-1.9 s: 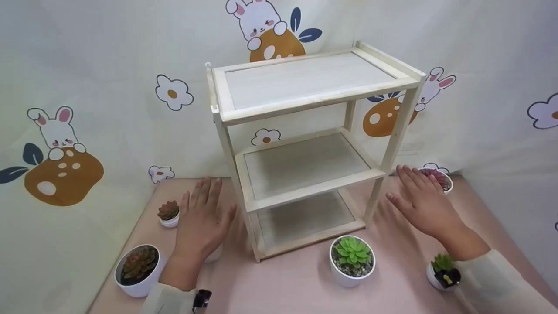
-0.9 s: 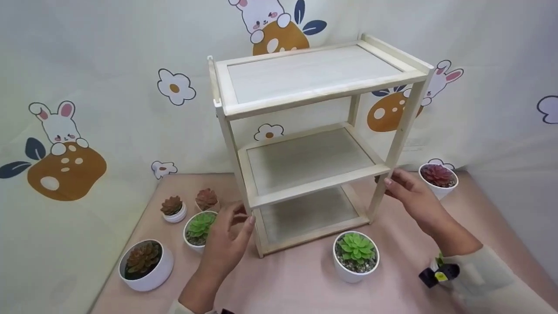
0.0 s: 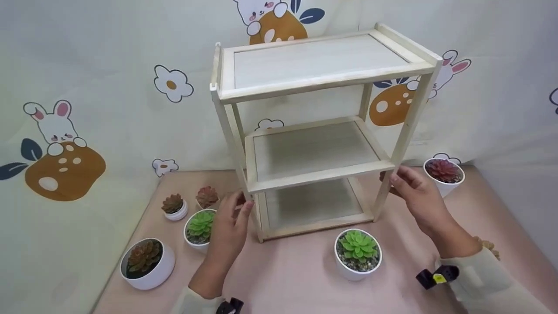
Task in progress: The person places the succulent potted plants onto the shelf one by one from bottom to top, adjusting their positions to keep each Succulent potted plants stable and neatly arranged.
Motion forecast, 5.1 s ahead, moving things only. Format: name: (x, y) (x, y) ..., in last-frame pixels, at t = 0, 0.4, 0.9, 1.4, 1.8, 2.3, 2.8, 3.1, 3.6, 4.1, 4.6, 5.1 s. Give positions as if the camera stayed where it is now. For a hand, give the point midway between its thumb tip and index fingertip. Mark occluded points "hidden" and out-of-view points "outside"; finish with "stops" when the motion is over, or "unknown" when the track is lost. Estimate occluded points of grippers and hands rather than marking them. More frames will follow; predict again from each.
three-tier wooden shelf: (316, 147) (323, 141) (330, 139) (334, 137) stops
left hand: (247, 197) (253, 187) (256, 179) (260, 176) (260, 176) (261, 177) (260, 177) (260, 178) (262, 188) stops
right hand: (383, 174) (388, 176) (394, 176) (399, 172) (399, 172) (401, 172) (404, 194) (380, 227) (372, 246) (364, 255) stops

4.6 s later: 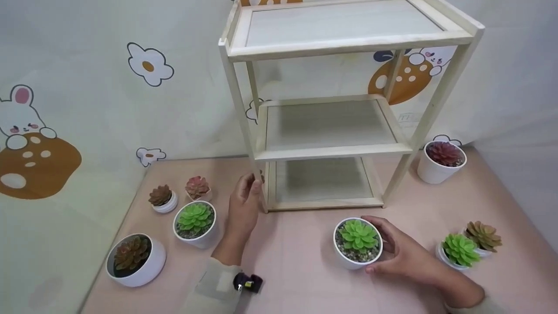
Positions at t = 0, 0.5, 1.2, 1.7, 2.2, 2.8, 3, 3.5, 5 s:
green succulent in tall white pot: (357, 242) (357, 242) (344, 226) (322, 209) (308, 194) (295, 191) (293, 190) (292, 189) (287, 180)
right hand: (361, 245) (359, 246) (345, 229) (324, 211) (309, 195) (297, 190) (295, 190) (294, 191) (298, 193)

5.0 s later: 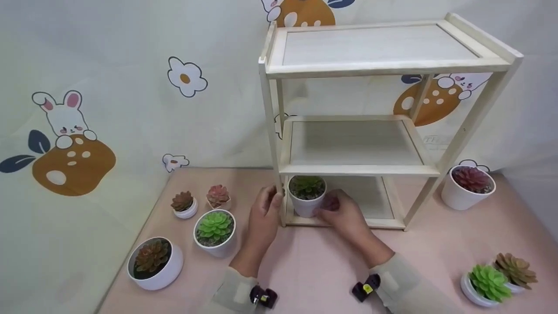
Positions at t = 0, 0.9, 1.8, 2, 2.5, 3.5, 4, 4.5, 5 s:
right hand: (317, 209) (317, 209) (328, 212) (340, 218) (394, 231) (487, 258) (515, 281) (496, 302) (478, 291)

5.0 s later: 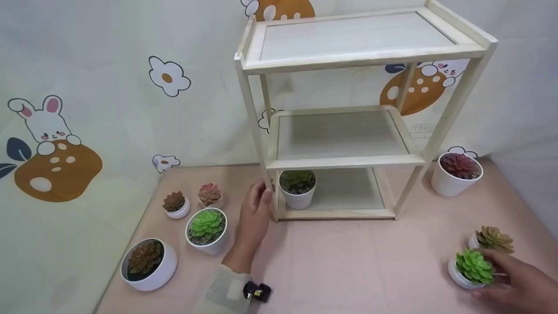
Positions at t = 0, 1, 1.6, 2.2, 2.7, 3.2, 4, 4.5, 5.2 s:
green succulent in small white pot: (471, 269) (454, 260) (422, 240) (388, 217) (362, 207) (339, 205) (333, 203) (332, 199) (330, 196)
right hand: (467, 274) (446, 262) (416, 244) (384, 223) (357, 213) (337, 208) (333, 208) (334, 205) (336, 203)

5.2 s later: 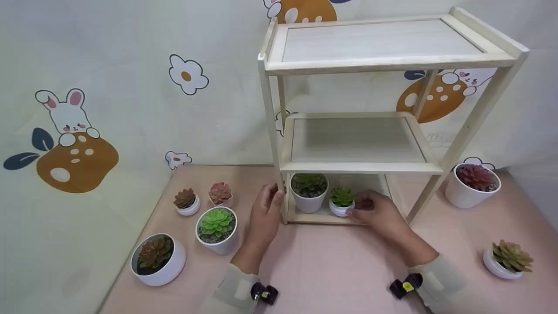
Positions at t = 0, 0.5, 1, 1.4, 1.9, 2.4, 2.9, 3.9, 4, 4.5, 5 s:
right hand: (347, 209) (348, 209) (351, 209) (358, 210) (370, 214) (413, 223) (464, 237) (508, 244) (505, 247) (501, 255) (498, 259)

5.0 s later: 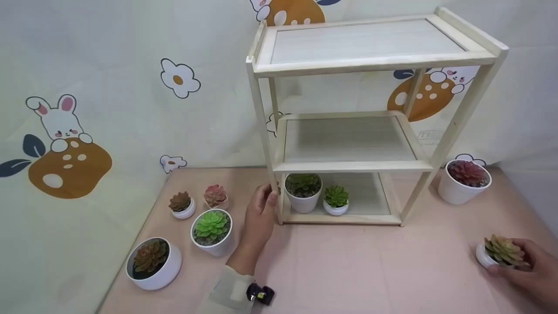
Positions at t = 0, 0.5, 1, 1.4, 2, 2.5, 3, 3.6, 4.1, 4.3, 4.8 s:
yellow-brown succulent in small white pot: (500, 253) (500, 253) (500, 251) (497, 251) (495, 248) (484, 243) (453, 233) (425, 224) (407, 217) (404, 219) (385, 219)
right hand: (491, 254) (490, 254) (491, 252) (488, 250) (486, 246) (476, 243) (446, 237) (422, 229) (404, 222) (401, 224) (385, 224)

